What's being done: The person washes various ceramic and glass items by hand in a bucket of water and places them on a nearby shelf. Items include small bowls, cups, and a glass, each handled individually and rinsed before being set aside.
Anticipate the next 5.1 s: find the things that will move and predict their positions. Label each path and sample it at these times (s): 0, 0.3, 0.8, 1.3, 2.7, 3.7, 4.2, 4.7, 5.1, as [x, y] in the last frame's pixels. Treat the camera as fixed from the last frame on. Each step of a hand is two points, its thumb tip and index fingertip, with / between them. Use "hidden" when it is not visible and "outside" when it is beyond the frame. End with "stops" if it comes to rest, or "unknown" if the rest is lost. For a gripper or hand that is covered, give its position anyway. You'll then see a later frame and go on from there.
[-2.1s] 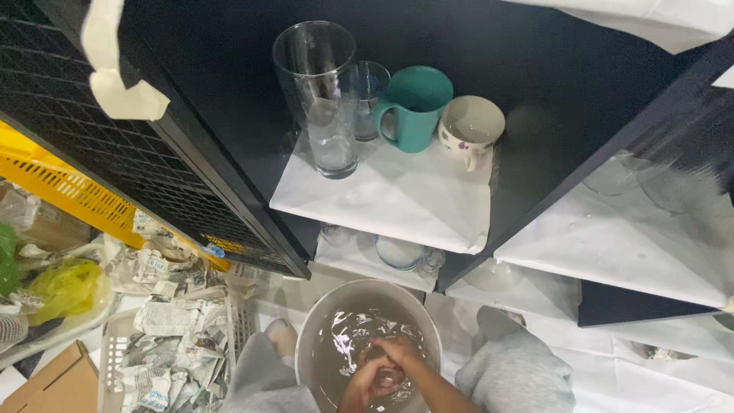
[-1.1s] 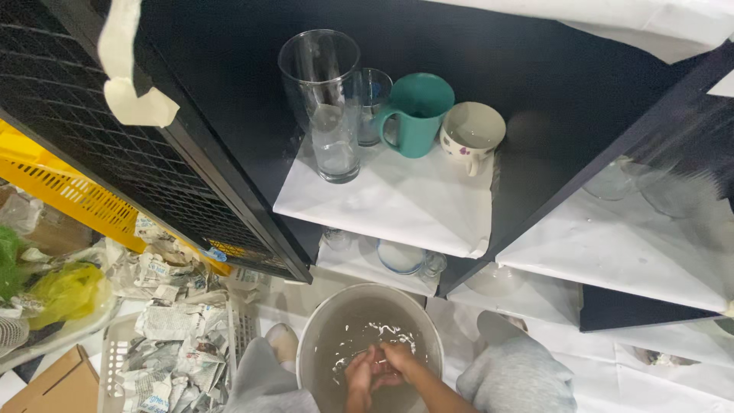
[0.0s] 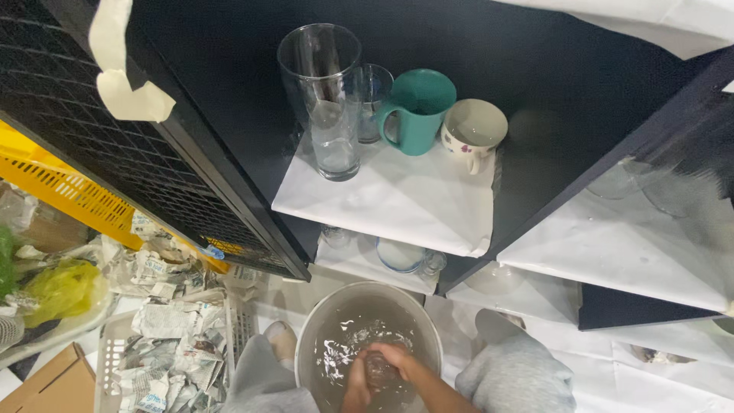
small clear drinking glass: [377, 368] [380, 367] [372, 372] [382, 361] [387, 365] [377, 355] [376, 351] [376, 342] [377, 336]
left hand: [363, 345]/[379, 347] [369, 349]/[384, 356] [357, 352]/[376, 353] [372, 347]/[378, 359] [379, 344]/[379, 336] [360, 343]/[364, 334] [359, 346]/[366, 339] [353, 344]/[352, 338] [324, 349]/[337, 338]
right hand: [368, 346]/[368, 354] [372, 348]/[375, 359] [364, 353]/[364, 367] [374, 339]/[386, 335] [376, 341]/[380, 357] [372, 337]/[392, 324] [374, 368]/[373, 329] [374, 360]/[387, 325] [378, 335]/[376, 327]

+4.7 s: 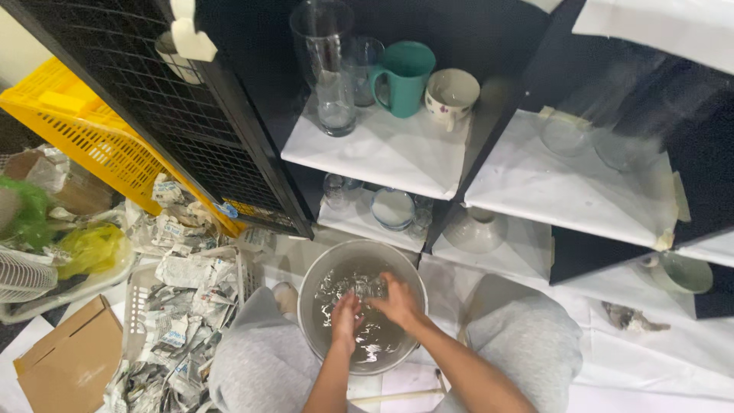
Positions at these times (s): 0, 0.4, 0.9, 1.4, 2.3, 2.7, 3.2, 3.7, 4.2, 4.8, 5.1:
small clear drinking glass: [369, 290] [370, 279] [370, 285] [371, 297] [370, 304] [358, 302] [371, 302] [388, 290] [539, 216] [523, 110] [522, 102]
left hand: [350, 293]/[350, 292] [325, 294]/[336, 289] [318, 295]/[333, 287] [316, 294]/[336, 286] [354, 289]/[367, 293] [341, 291]/[348, 292] [357, 279]/[369, 284] [345, 274]/[356, 280] [373, 290]/[364, 282] [382, 301]/[373, 288] [385, 302]/[376, 287]
right hand: [367, 300]/[379, 272] [370, 275]/[369, 273] [368, 285]/[372, 281] [364, 303]/[375, 280] [363, 314]/[370, 293] [389, 298]/[390, 294] [370, 325]/[366, 282] [382, 309]/[392, 275] [510, 226]/[567, 196] [509, 141]/[553, 116] [507, 152]/[538, 130]

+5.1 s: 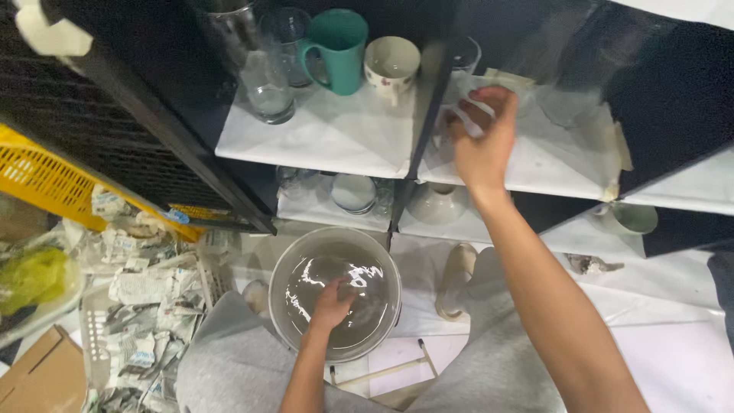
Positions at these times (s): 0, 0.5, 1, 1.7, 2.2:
teal mug: [338, 52] [338, 52] [338, 52] [343, 45] [329, 98]
left hand: [356, 289]/[345, 275] [351, 297]/[348, 276] [349, 306]/[344, 284] stops
right hand: [453, 121]/[480, 94] [328, 178]/[341, 136] [294, 98]/[299, 70] [298, 110]/[308, 81] [303, 149]/[323, 154]

